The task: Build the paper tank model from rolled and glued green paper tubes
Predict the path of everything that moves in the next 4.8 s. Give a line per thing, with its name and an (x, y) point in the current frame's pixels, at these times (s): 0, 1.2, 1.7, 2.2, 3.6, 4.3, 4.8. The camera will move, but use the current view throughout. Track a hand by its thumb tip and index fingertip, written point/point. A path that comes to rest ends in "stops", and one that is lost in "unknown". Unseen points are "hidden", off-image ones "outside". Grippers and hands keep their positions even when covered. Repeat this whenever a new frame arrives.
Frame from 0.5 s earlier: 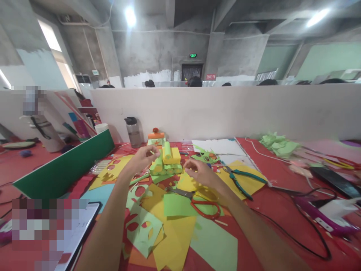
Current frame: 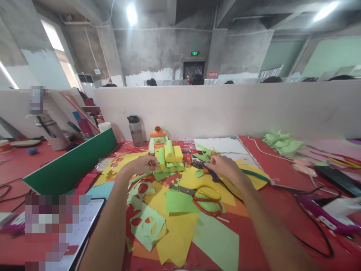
blue hot glue gun: (208, 169) (209, 157) (210, 160) (214, 153) (208, 148) (217, 135) (203, 148)
left hand: (158, 169)/(156, 170) (163, 166)/(158, 168) (190, 182)/(193, 182) (187, 185)/(192, 183) (184, 162)/(185, 163) (183, 177)/(185, 178) (160, 159)/(155, 162)
right hand: (207, 164)/(213, 167) (211, 167)/(217, 168) (214, 169)/(220, 168) (215, 161)/(221, 164) (212, 157)/(212, 154) (218, 147)/(220, 144) (203, 161)/(203, 160)

